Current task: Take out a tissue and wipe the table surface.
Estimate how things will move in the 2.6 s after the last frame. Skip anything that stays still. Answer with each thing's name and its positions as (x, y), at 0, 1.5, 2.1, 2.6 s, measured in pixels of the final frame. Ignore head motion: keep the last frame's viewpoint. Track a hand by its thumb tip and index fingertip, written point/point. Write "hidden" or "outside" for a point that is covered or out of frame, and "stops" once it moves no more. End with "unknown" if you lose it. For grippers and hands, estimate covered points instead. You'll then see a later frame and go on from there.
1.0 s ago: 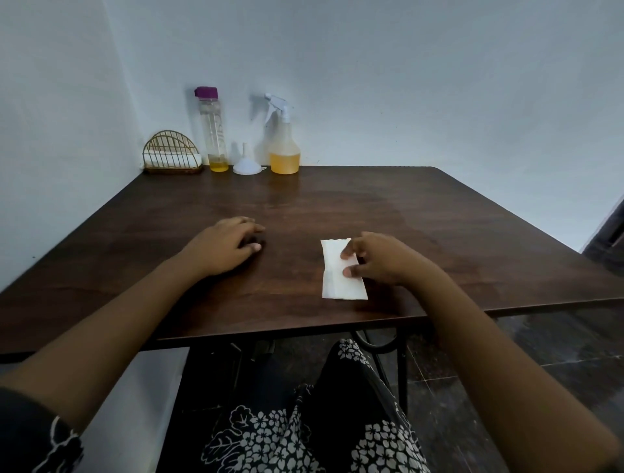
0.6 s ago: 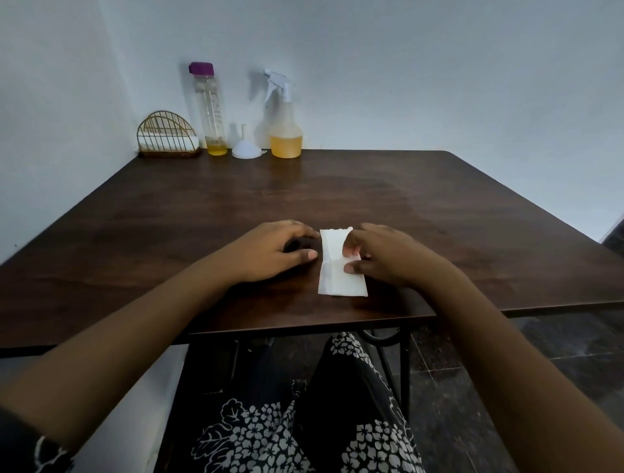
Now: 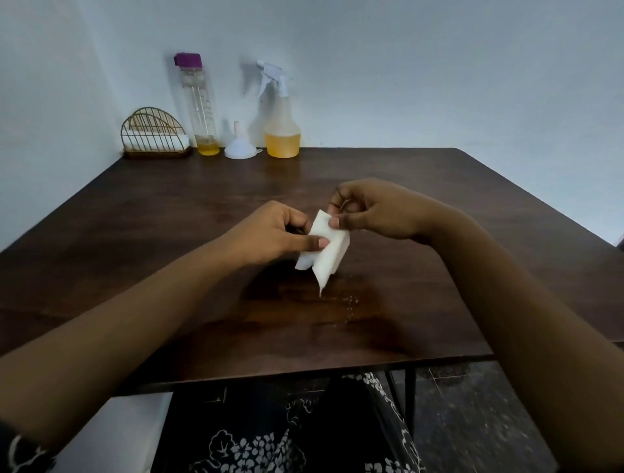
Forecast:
white paper tissue: (325, 250) (381, 145) (506, 116) (553, 181)
left hand: (328, 241)/(324, 242) (344, 109)/(383, 154) (503, 117)/(500, 110) (505, 171)/(491, 161)
right hand: (327, 221)/(327, 218) (395, 135)/(376, 111) (530, 102)/(517, 103) (572, 182)/(568, 185)

